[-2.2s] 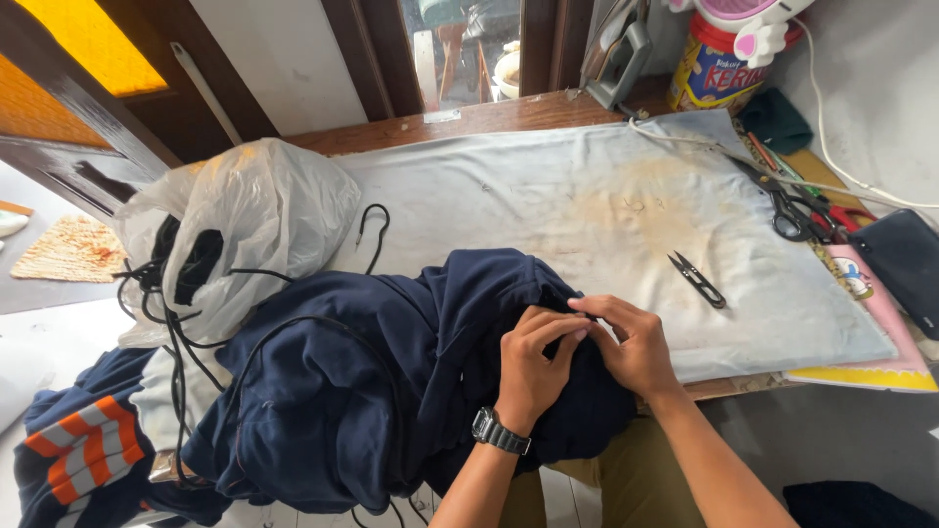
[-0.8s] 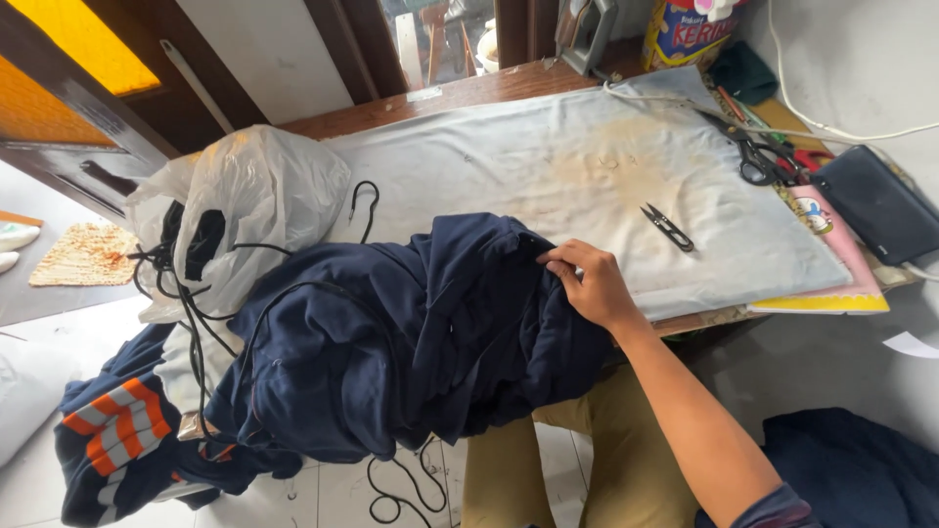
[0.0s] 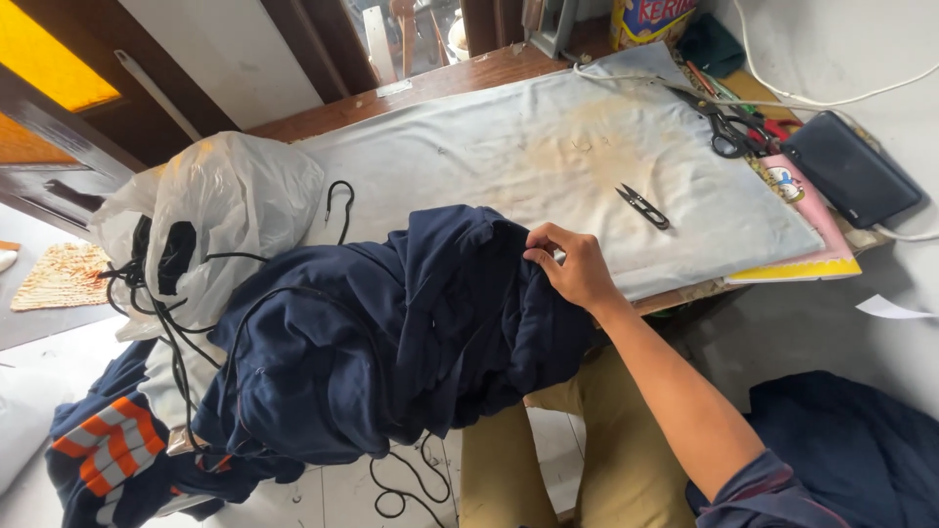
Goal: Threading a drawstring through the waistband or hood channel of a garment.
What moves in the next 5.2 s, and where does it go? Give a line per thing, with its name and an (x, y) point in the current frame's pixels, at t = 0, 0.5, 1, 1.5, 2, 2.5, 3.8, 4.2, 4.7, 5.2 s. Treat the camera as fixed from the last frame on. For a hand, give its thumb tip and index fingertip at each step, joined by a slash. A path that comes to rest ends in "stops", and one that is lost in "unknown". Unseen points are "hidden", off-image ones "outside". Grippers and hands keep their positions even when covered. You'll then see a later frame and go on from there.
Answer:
right hand: (522, 249)/(523, 245) (524, 248)/(525, 246) (523, 262)/(523, 252) (536, 255)/(535, 241) (533, 252)/(527, 242) (532, 258)/(536, 252) (529, 257)/(525, 245) (535, 258)/(531, 249) (535, 258)/(530, 245) (527, 275)/(524, 252)

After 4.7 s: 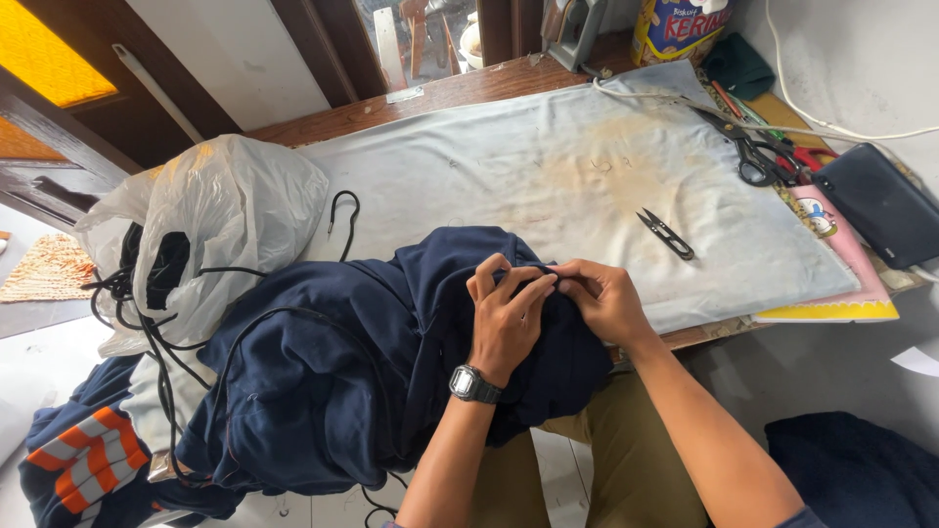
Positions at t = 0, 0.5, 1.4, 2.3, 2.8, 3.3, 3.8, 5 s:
left hand: (551, 286)/(556, 279) (547, 281)/(542, 273) (550, 285)/(552, 275) (501, 266)/(506, 269) (539, 276)/(534, 279) (543, 277)/(535, 274) (547, 284)/(531, 280) (537, 281)/(535, 277)
right hand: (554, 282)/(548, 267) (545, 301)/(543, 276) (558, 284)/(559, 277) (556, 301)/(546, 279) (544, 290)/(545, 271) (553, 277)/(549, 270) stops

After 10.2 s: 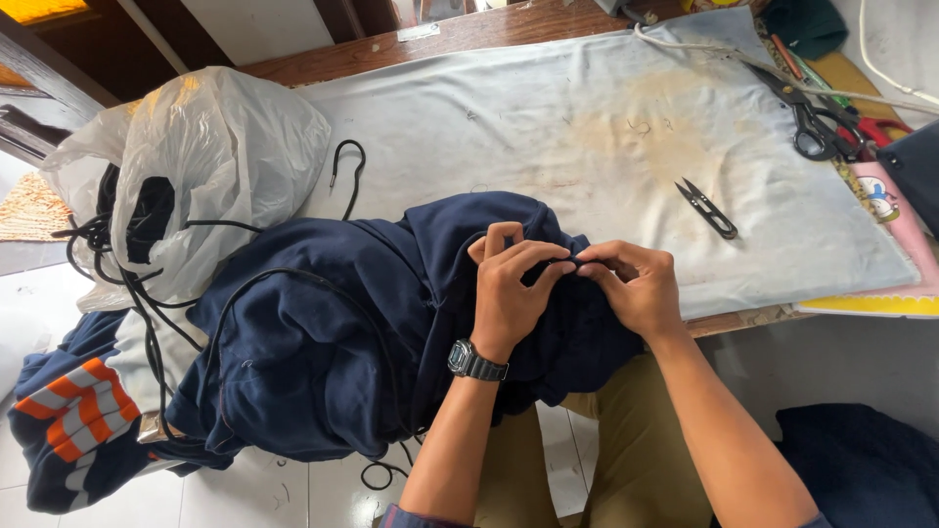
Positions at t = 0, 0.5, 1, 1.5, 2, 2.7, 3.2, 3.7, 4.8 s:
right hand: (578, 263)/(580, 255) (578, 265)/(578, 256) (573, 271)/(569, 263) (585, 271)/(580, 280) (583, 264)/(577, 264) (585, 264)/(579, 266) (579, 268)/(578, 259) (572, 278)/(584, 263) (561, 270)/(566, 260)

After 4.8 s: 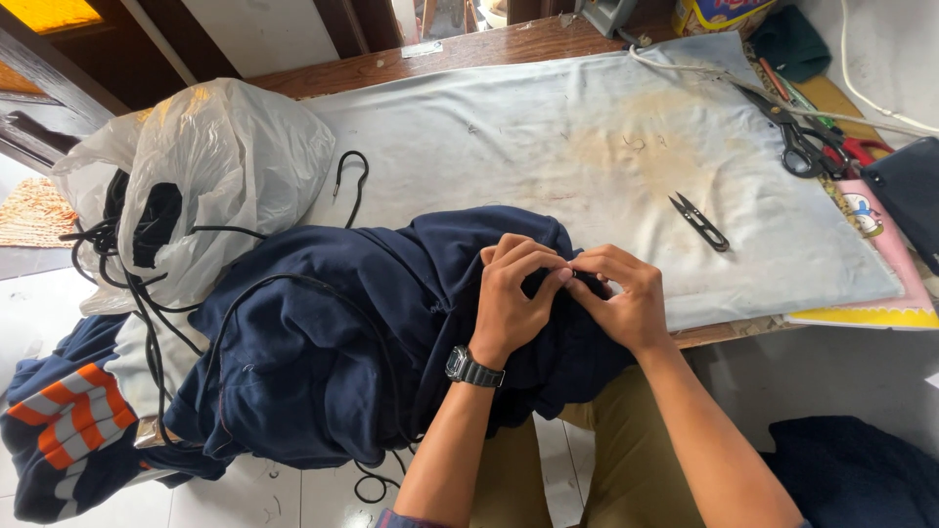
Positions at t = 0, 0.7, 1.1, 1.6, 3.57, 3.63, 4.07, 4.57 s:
navy hooded sweatshirt: (402, 334) (403, 336) (400, 335) (410, 343) (482, 346) (483, 358) (409, 516) (507, 388)
black drawstring: (302, 277) (304, 277) (299, 278) (303, 285) hidden hidden hidden (630, 479)
left hand: (570, 268)/(564, 272) (577, 271)/(568, 277) (541, 250)/(540, 265) (493, 228)/(506, 243) unknown
right hand: (560, 277)/(564, 267) (562, 277)/(571, 281) (555, 283)/(566, 285) (563, 282)/(573, 284) (783, 279)/(784, 267) (767, 287)/(765, 273) (670, 388)/(646, 372) (707, 137)/(691, 51)

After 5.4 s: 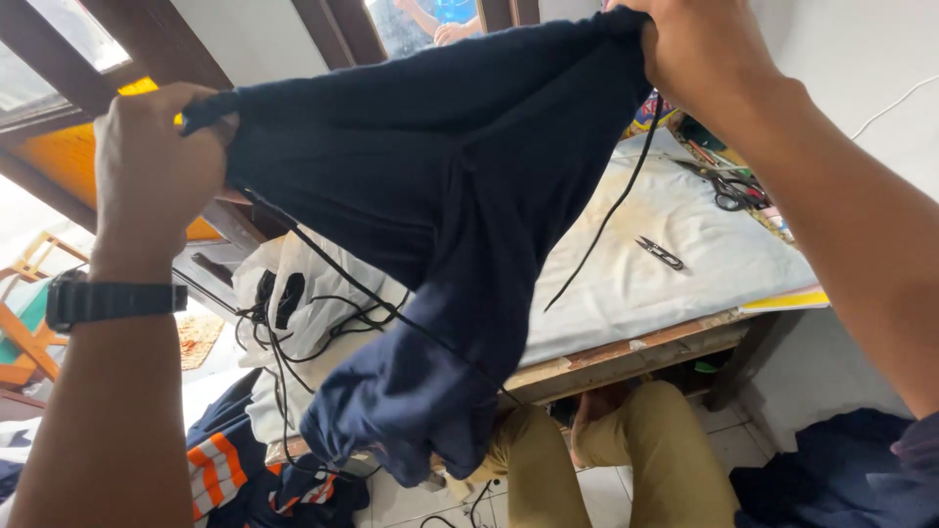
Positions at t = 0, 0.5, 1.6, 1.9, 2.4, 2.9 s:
navy hooded sweatshirt: (448, 220) (466, 223) (431, 240) (440, 264) (467, 267) (488, 310)
black drawstring: (384, 305) (392, 316) (369, 455) (284, 246) (377, 381) (390, 310)
left hand: (215, 128)/(238, 107) (239, 42)/(211, 6) (189, 134)/(167, 156) (230, 199)/(206, 153) (265, 134)/(266, 163) (422, 166)/(391, 198)
right hand: (653, 23)/(620, 38) (578, 49)/(573, 11) (690, 64)/(690, 53) (683, 73)/(678, 72) (689, 103)/(696, 83) (503, 161)/(485, 150)

